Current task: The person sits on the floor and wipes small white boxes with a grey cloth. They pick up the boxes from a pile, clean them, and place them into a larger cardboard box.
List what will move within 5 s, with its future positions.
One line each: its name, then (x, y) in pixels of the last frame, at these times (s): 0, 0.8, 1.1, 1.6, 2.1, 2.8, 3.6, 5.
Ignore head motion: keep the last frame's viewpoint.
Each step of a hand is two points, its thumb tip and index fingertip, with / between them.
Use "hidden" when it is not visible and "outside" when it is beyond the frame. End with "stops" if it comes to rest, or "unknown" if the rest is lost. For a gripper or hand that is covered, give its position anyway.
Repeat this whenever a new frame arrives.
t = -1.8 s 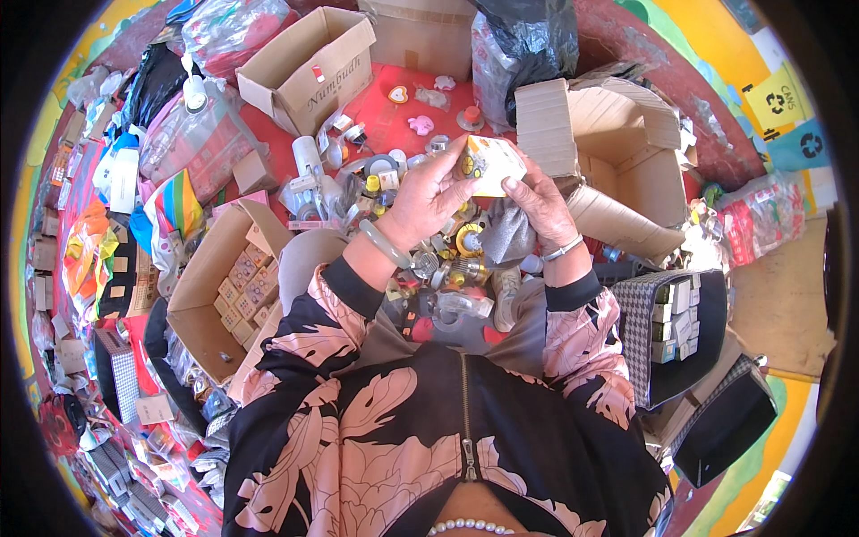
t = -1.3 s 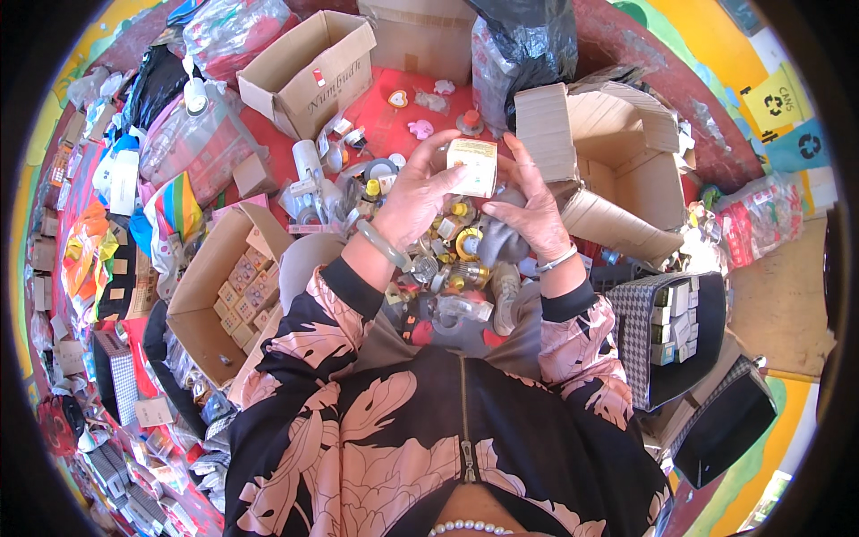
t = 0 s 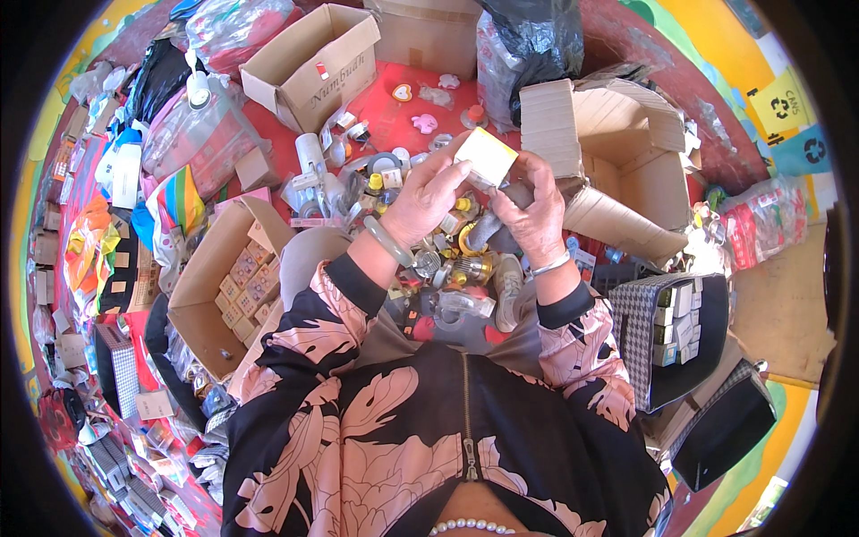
small white box with lemon print: (485, 160) (477, 162) (490, 164) (481, 176) (483, 181) (485, 178) (504, 189) (418, 177)
grey cloth: (499, 222) (498, 243) (502, 231) (511, 225) (501, 241) (524, 173) (506, 223) hidden
left hand: (462, 166)/(476, 135) (459, 179)/(463, 132) (471, 182)/(469, 123) (485, 196)/(483, 149) (492, 205)/(480, 148) (478, 161)/(488, 151) (496, 201)/(487, 151) (384, 132)/(426, 145)
right hand: (490, 192)/(518, 155) (489, 197)/(504, 144) (495, 193)/(518, 140) (490, 208)/(510, 150) (488, 209)/(500, 154) (555, 151)/(539, 131) (529, 159)/(497, 160) (508, 233)/(523, 231)

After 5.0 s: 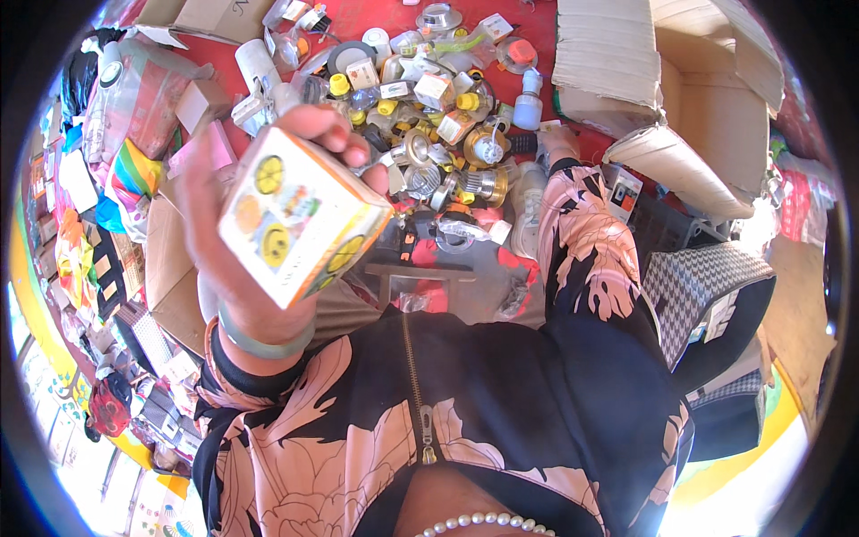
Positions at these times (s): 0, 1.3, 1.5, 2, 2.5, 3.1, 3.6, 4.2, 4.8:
small white box with lemon print: (303, 217) hidden hidden (442, 311) (449, 302) (453, 269) (455, 279) (447, 278) hidden
small white box with lemon print: hidden (484, 218) (498, 233) (495, 219) (513, 218) (501, 172) (517, 188) (530, 201) (491, 178)
grey cloth: hidden (530, 246) (553, 234) (626, 212) (571, 195) (543, 262) (561, 255) (547, 297) (540, 272)
left hand: (203, 140)/(316, 117) (505, 266)/(514, 175) (502, 279)/(519, 188) (465, 272)/(522, 148) (502, 269)/(535, 183) (458, 179)/(513, 149) (508, 240)/(522, 136) (508, 258)/(512, 132) (472, 208)/(480, 145)
right hand: (532, 133)/(552, 130) (499, 262)/(520, 208) (523, 240)/(537, 198) (729, 219)/(676, 134) (580, 158)/(581, 128) (519, 215)/(554, 135) (588, 184)/(576, 151) (527, 272)/(586, 158) (512, 225)/(551, 130)

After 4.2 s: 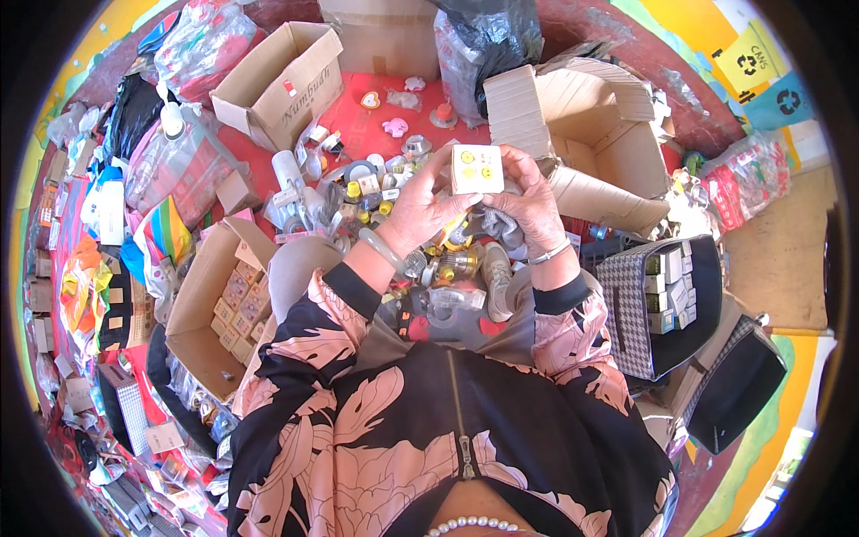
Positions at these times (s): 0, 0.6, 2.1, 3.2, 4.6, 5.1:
small white box with lemon print: (448, 226) hidden hidden hidden (431, 253) hidden
small white box with lemon print: (476, 170) (461, 181) (465, 188) (444, 167) (469, 211) (459, 201)
grey cloth: (501, 219) (499, 231) (521, 231) (496, 212) (515, 212) (501, 229)
small round cream jar: hidden hidden hidden (450, 170) (474, 211) (472, 200)
left hand: (474, 197)/(464, 150) (455, 202)/(453, 160) (464, 212)/(454, 161) (447, 195)/(429, 148) (459, 237)/(464, 181) (446, 220)/(454, 174)
right hand: (484, 198)/(493, 150) (475, 197)/(483, 159) (525, 192)/(505, 157) (490, 198)/(491, 191) (508, 191)/(519, 185) (475, 219)/(486, 183)

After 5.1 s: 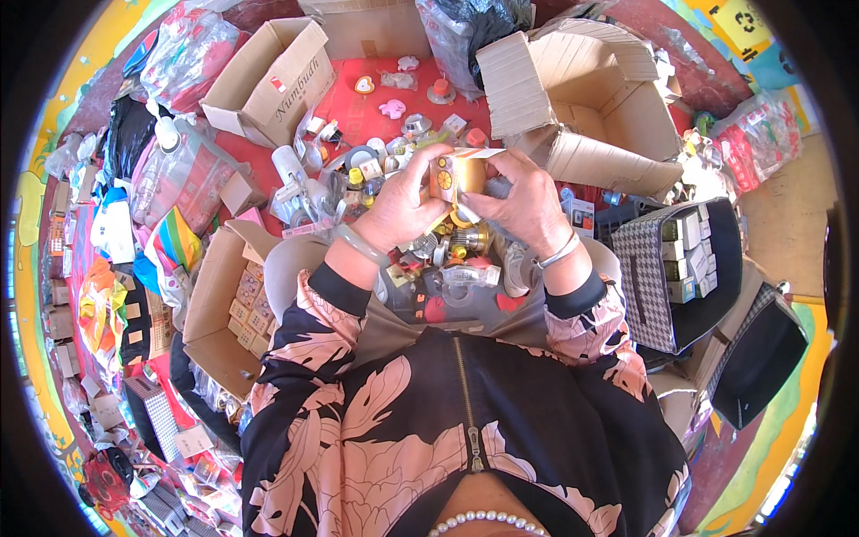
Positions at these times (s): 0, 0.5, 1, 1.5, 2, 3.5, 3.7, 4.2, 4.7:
small white box with lemon print: (455, 179) (447, 165) (448, 162) (447, 164) (448, 167) (450, 168) (448, 165) stops
grey cloth: (502, 204) (512, 235) (514, 235) (507, 207) (505, 205) (496, 206) stops
small round cream jar: (468, 176) (496, 161) (497, 163) (479, 160) (477, 161) (460, 175) (458, 175) (449, 174) hidden
left hand: (444, 200)/(446, 151) (444, 195)/(435, 139) (445, 191)/(435, 137) (440, 192)/(434, 138) (435, 193)/(433, 140) (453, 199)/(446, 143) (453, 184)/(444, 142) (445, 168)/(445, 153) (445, 158)/(446, 151)
right hand: (473, 196)/(481, 157) (518, 189)/(487, 148) (508, 197)/(491, 143) (482, 188)/(495, 143) (482, 189)/(496, 143) (485, 174)/(480, 164) (481, 177)/(474, 169) (475, 168)/(509, 119) (484, 164)/(479, 161)

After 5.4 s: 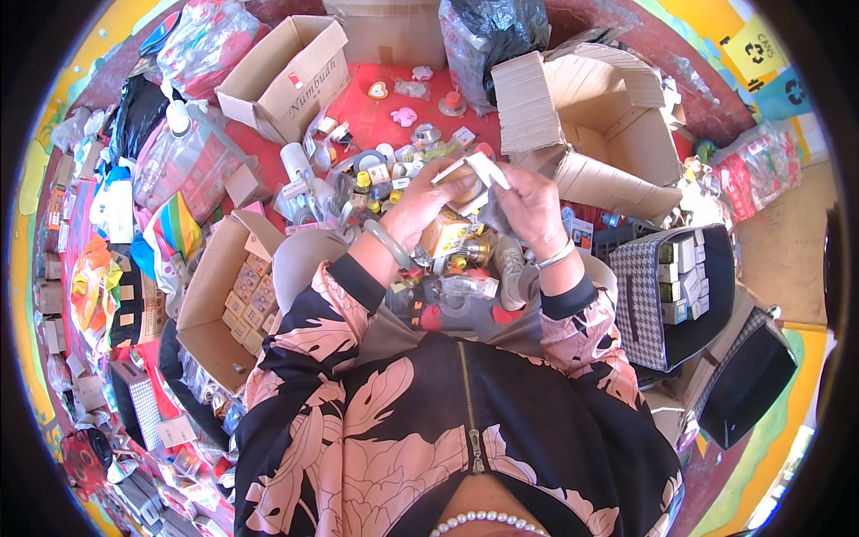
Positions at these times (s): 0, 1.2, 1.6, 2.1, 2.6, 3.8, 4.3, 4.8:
small white box with lemon print: (464, 184) (474, 172) (462, 171) (465, 172) (468, 167) (465, 162) (471, 161) (476, 166)
grey cloth: (497, 215) (495, 218) (487, 220) (486, 221) (489, 231) (474, 223) (489, 220) (492, 220)
left hand: (468, 180)/(465, 165) (449, 161)/(466, 160) (445, 162)/(461, 155) (449, 160)/(465, 152) (451, 162)/(466, 154) (444, 159)/(460, 150) (452, 158)/(460, 143) (455, 163)/(465, 146)
right hand: (496, 183)/(490, 168) (484, 175)/(484, 161) (473, 183)/(470, 151) (479, 180)/(476, 152) (475, 182)/(475, 157) (463, 187)/(465, 164) (469, 177)/(481, 141) (473, 179)/(478, 142)

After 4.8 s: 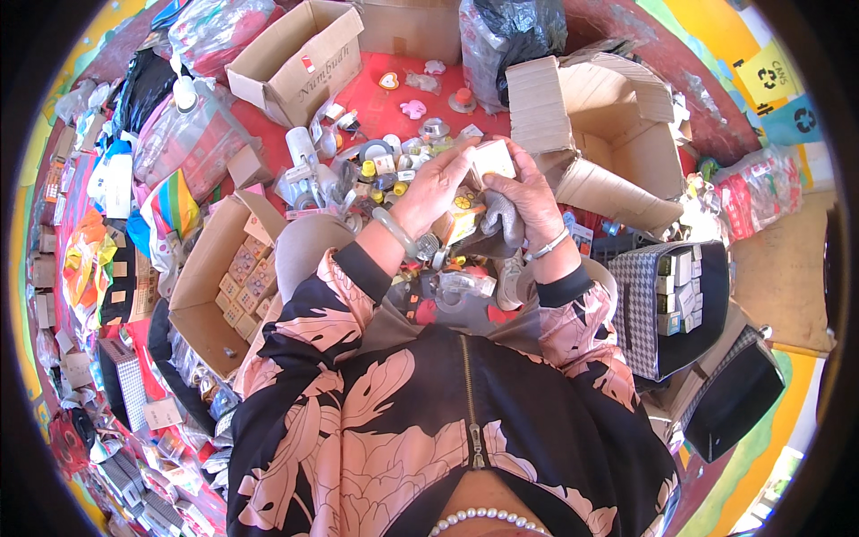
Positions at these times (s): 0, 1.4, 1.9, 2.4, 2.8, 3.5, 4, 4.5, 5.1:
small white box with lemon print: (455, 223) (459, 228) (458, 230) (456, 237) (453, 240) (454, 242) (454, 243) (453, 246) hidden
small white box with lemon print: (490, 164) (485, 170) (484, 173) (487, 182) (487, 187) (491, 190) (489, 185) stops
grey cloth: (502, 219) (512, 221) (515, 224) (517, 233) (521, 236) (527, 235) (519, 232) stops
left hand: (470, 159)/(480, 143) (482, 164)/(491, 153) (482, 167)/(491, 155) (484, 179)/(495, 159) (490, 184)/(497, 168) (493, 200)/(489, 159) (485, 191)/(481, 161) (479, 198)/(479, 164) (487, 200)/(480, 156)
right hand: (487, 176)/(493, 141) (500, 175)/(493, 150) (495, 180)/(494, 153) (496, 191)/(487, 159) (497, 195)/(487, 162) (506, 191)/(489, 165) (493, 186)/(485, 166) stops

